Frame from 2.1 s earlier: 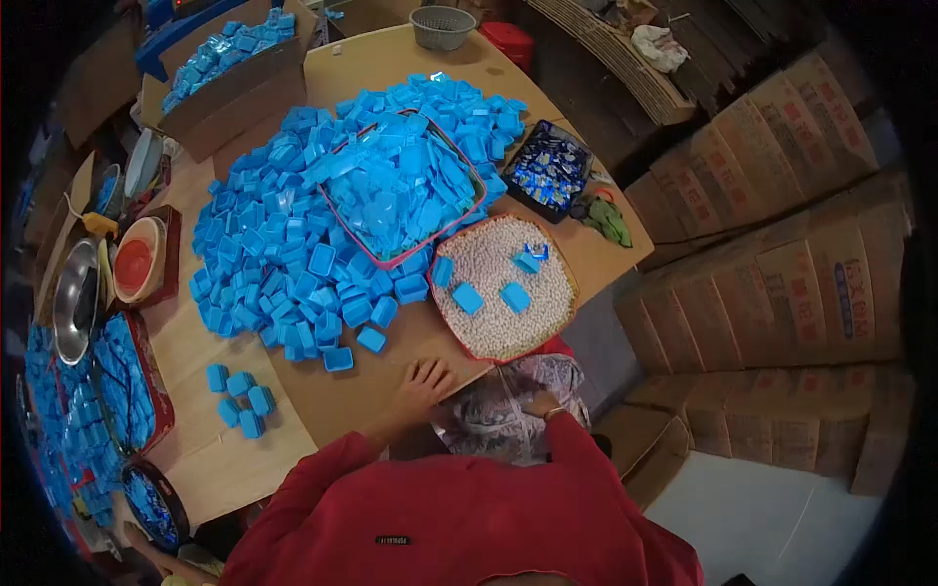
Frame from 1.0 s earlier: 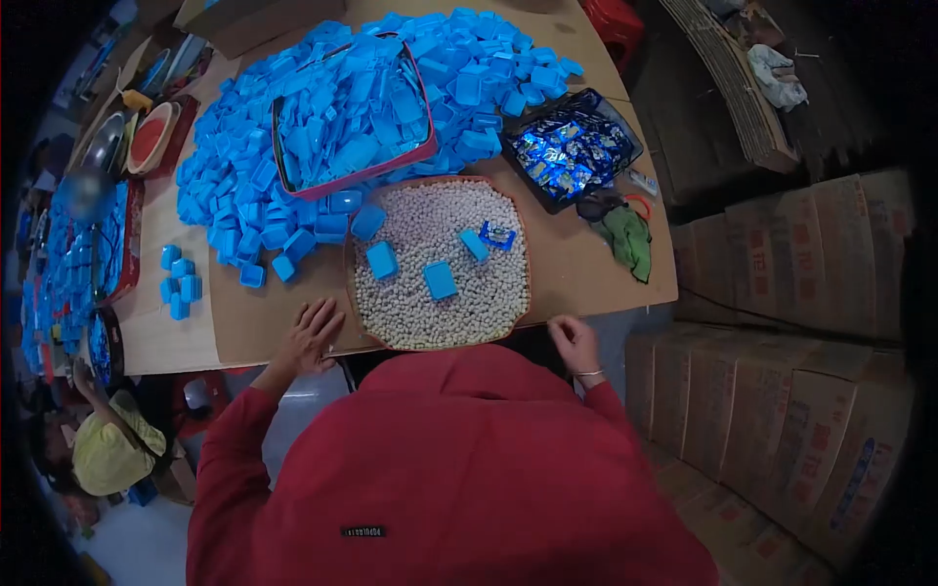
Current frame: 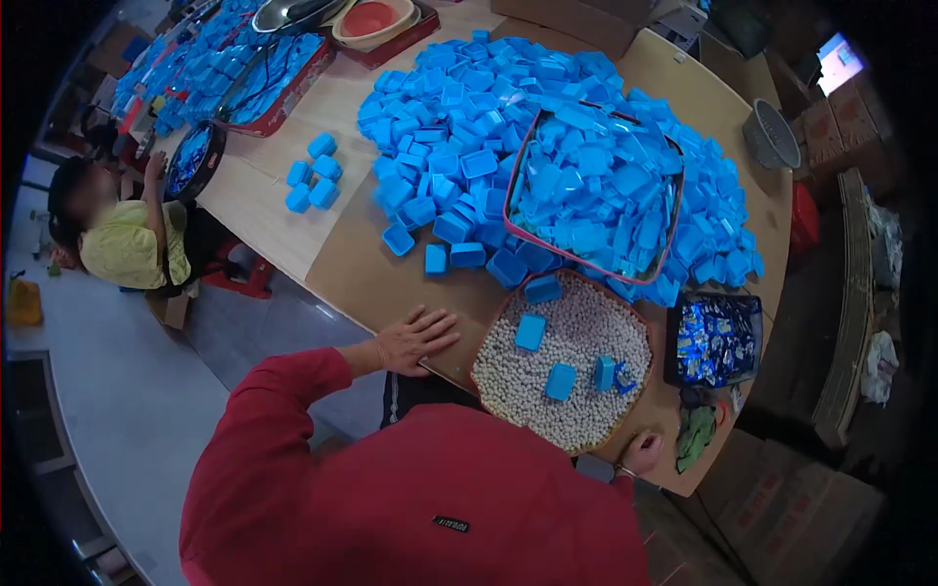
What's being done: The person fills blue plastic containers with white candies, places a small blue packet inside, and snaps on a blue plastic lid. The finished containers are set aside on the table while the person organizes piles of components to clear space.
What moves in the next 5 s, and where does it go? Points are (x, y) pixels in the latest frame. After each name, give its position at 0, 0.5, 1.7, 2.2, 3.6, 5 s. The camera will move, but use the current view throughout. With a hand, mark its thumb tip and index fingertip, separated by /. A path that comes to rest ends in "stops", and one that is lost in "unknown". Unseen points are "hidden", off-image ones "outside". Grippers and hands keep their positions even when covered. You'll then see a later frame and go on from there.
blue plastic container: (397, 239) (397, 239) (513, 380) (535, 405) (538, 397) (543, 398)
blue plastic container: (560, 382) (560, 382) (579, 368) (589, 413) stops
blue plastic container: (604, 372) (604, 372) (604, 372) (604, 372) (614, 382) (547, 392)
left hand: (430, 372)/(458, 334) (427, 367)/(455, 334) (507, 372)/(522, 364) (529, 397)/(545, 392) (535, 404)/(546, 385) (535, 405)/(551, 375)
right hand: (645, 431)/(644, 439) (650, 428)/(646, 438) (578, 392)/(589, 375) (551, 411)/(556, 398) (608, 398)/(616, 381) (554, 414)/(558, 402)

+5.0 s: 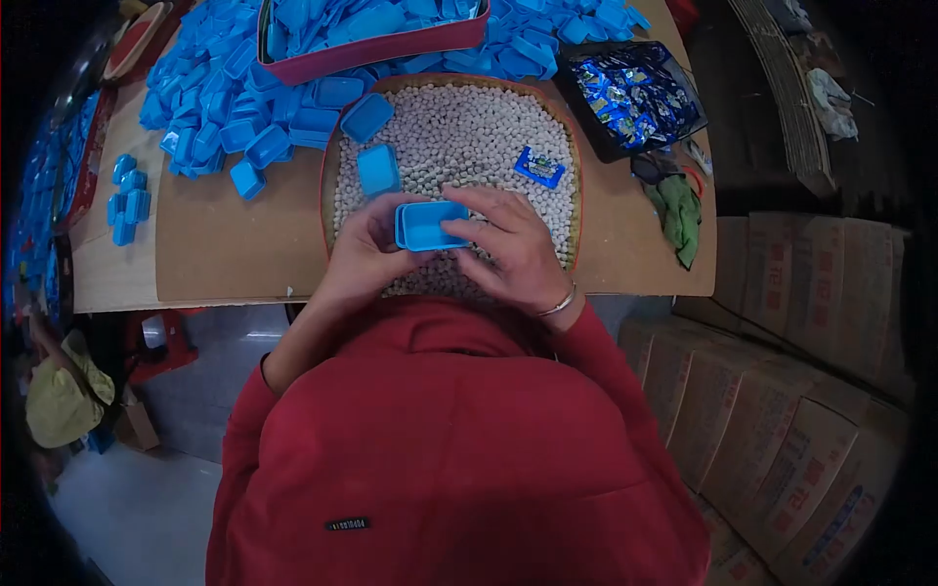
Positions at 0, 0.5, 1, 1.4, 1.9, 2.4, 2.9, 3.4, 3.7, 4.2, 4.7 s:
blue plastic container: (429, 234) (429, 231) (429, 233) (426, 228) (437, 223) (416, 227) (413, 214) (402, 215) (425, 213) (426, 228) (428, 217)
blue plastic container: (432, 224) (435, 222) (436, 229) (431, 226) (437, 218) (417, 223) (408, 210) (393, 211) (420, 211) hidden hidden
small blue foil packet: (539, 167) (539, 167) (566, 138) (618, 88) (467, 220) (418, 227) (415, 210) (397, 211) (422, 212) hidden hidden
blue plastic lid with tabs: hidden hidden hidden hidden hidden hidden hidden (446, 103) (466, 141) (425, 218) (430, 231)
left hand: (428, 254)/(426, 202) (420, 235)/(423, 205) (420, 224)/(427, 201) (418, 220)/(424, 202) (440, 247)/(441, 199) (427, 223)/(425, 202) (393, 188)/(418, 184) (419, 226)/(415, 186) (431, 247)/(427, 187) (437, 245)/(434, 191) (423, 240)/(431, 195)
right hand: (464, 251)/(451, 225) (454, 252)/(447, 235) (575, 144)/(574, 140) (619, 93)/(623, 90) (481, 203)/(479, 192) (482, 199)/(486, 181) (418, 114)/(447, 103) (468, 112)/(460, 84) (474, 165)/(489, 142) (459, 241)/(441, 212) (439, 235)/(438, 182)

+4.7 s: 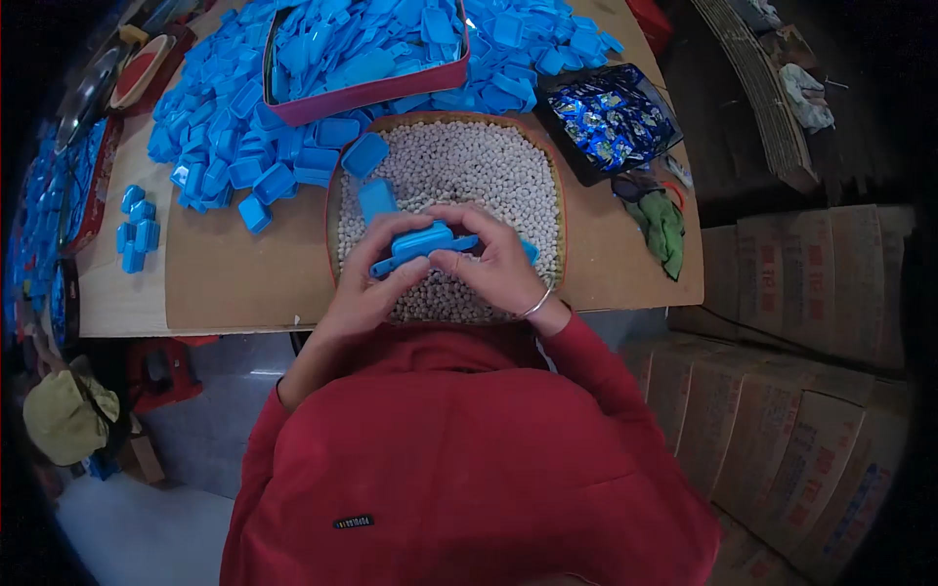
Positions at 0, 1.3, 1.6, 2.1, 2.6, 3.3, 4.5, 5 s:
blue plastic container: (422, 242) (370, 212) (359, 207) (389, 260) (338, 258) (257, 268) stops
blue plastic container: (528, 252) (528, 252) (528, 252) (528, 252) (528, 252) (442, 254) (424, 263) (426, 259)
blue plastic lid with tabs: (425, 255) (370, 227) (368, 216) (393, 266) (342, 261) (263, 269) stops
left hand: (419, 264)/(425, 223) (383, 235)/(368, 183) (384, 231)/(363, 176) (414, 269)/(405, 219) (354, 260)/(348, 232) (430, 255)/(428, 213) (403, 247)/(421, 236) (405, 247)/(427, 239)
right hand: (433, 260)/(430, 212) (387, 249)/(416, 184) (387, 248)/(395, 185) (429, 253)/(412, 242) (458, 264)/(462, 224) (437, 278)/(431, 230) (445, 248)/(441, 241) (454, 240)/(447, 230)

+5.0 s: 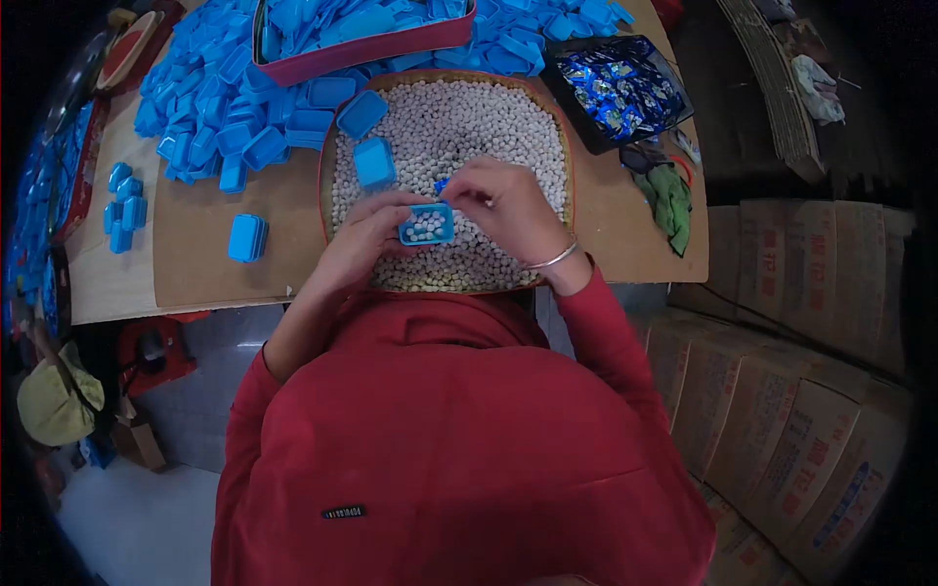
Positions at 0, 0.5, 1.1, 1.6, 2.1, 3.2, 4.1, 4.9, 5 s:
blue plastic container: (427, 224) (430, 225) (424, 230) (437, 223) (428, 217) (418, 225) (421, 228) (414, 211) (412, 211)
blue plastic container: hidden hidden hidden (452, 59) (477, 114) (417, 216) (432, 223) (419, 209) (420, 208)
left hand: (404, 211)/(428, 203) (401, 209)/(422, 201) (398, 205)/(422, 196) (425, 238)/(435, 203) (422, 246)/(424, 193) (416, 243)/(415, 190) (426, 219)/(436, 202) (399, 203)/(419, 181) (396, 205)/(418, 180)
right hand: (457, 204)/(451, 193) (509, 168)/(508, 166) (419, 212)/(417, 199) (464, 78)/(461, 61) (478, 138)/(486, 124) (439, 239)/(433, 228) (601, 88)/(604, 80) (582, 91)/(580, 88) (589, 87)/(583, 81)

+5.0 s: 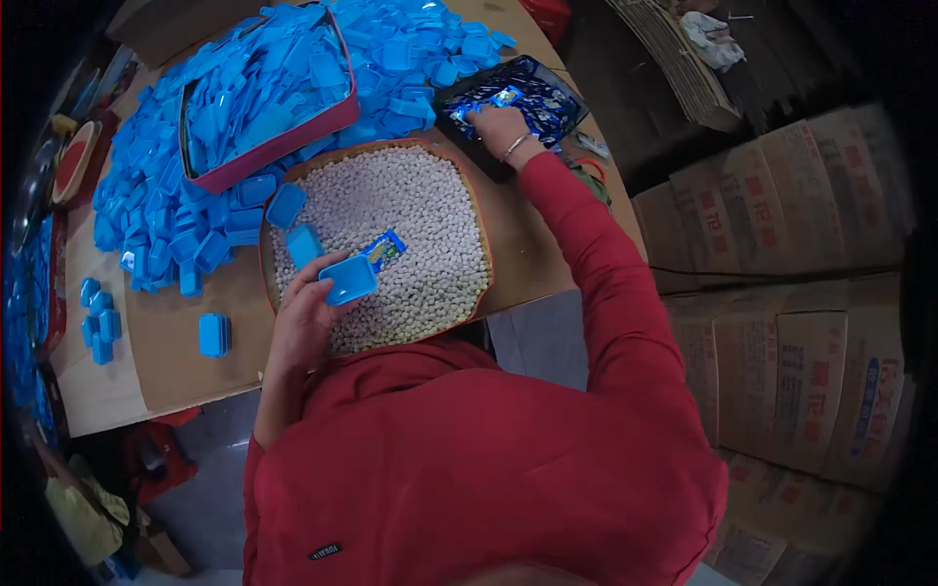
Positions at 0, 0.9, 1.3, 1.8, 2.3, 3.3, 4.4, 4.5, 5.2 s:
blue plastic container: (347, 281) (333, 276) (326, 282) (315, 280) (321, 274) (336, 280) (340, 291) (337, 283) (331, 277)
small blue foil packet: (383, 251) (380, 259) (391, 254) (342, 230) (339, 270) (347, 278) hidden hidden hidden
small blue foil packet: (472, 111) (341, 272) (339, 280) (332, 276) hidden hidden hidden hidden hidden
blue plastic container: (347, 278) (339, 273) (336, 279) (329, 274) (337, 269) (345, 276) hidden hidden hidden
blue plastic lid with tabs: hidden hidden hidden hidden hidden (391, 204) (348, 283) stops
left hand: (326, 280)/(341, 254) (331, 270)/(336, 249) (334, 275)/(336, 258) (322, 269)/(328, 254) (320, 280)/(330, 245) (336, 271)/(342, 255) (359, 305)/(352, 264) (355, 304)/(351, 263) (340, 305)/(332, 256)
right hand: (480, 122)/(474, 118) (388, 254)/(388, 239) (398, 242)/(393, 237) (354, 217)/(349, 210) (325, 224)/(328, 213) (399, 222)/(405, 200) (373, 295)/(354, 274) (371, 299)/(353, 272) (349, 306)/(341, 250)

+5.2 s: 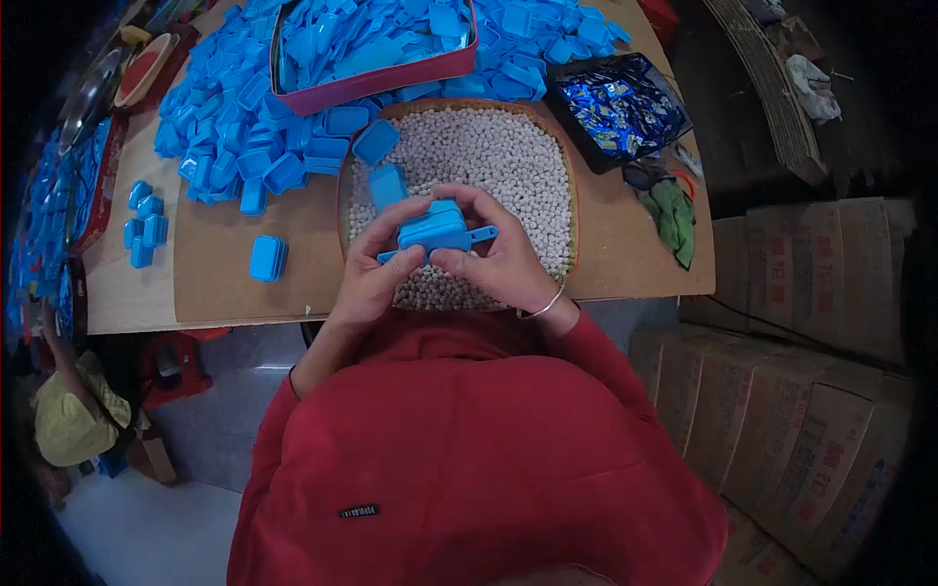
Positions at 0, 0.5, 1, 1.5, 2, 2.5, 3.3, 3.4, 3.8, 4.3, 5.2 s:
blue plastic container: (268, 258) (268, 258) (268, 258) (268, 258) (268, 258) (268, 258) (146, 228) (144, 206) (164, 232) stops
blue plastic container: (432, 224) (433, 231) (413, 221) (379, 251) (384, 251) (239, 255) (134, 231) (132, 204) (156, 220) stops
blue plastic container: (388, 188) (388, 188) (388, 188) (388, 188) (388, 188) (388, 188) (388, 188) (386, 189) (492, 190) (501, 189) (501, 189)
blue plastic lid with tabs: (274, 259) (274, 259) (274, 259) (274, 259) (274, 259) (274, 259) (149, 229) (147, 207) (168, 233) stops
blue plastic lid with tabs: (437, 240) (437, 236) (414, 232) (393, 253) (391, 254) (248, 254) hidden hidden hidden hidden hidden
blue plastic container: hidden hidden hidden hidden hidden hidden hidden hidden (316, 149) (396, 214) (374, 215)
blue plastic container: hidden hidden hidden hidden hidden hidden hidden hidden hidden (420, 220) (498, 191)
left hand: (423, 257)/(424, 203) (460, 245)/(436, 203) (413, 244)/(401, 197) (415, 262)/(398, 216) (412, 260)/(393, 200) (266, 238)/(239, 241) (159, 227)/(131, 216) (175, 200)/(141, 188) (316, 164)/(309, 154) (398, 238)/(389, 203) (334, 202)/(318, 187)
right hand: (436, 260)/(437, 199) (430, 257)/(447, 195) (414, 253)/(429, 196) (428, 267)/(411, 243) (429, 247)/(428, 253) (435, 231)/(436, 200) (421, 209)/(416, 183) (391, 211)/(381, 169) (496, 210)/(499, 173) (414, 225)/(404, 184) (493, 173)/(501, 153)

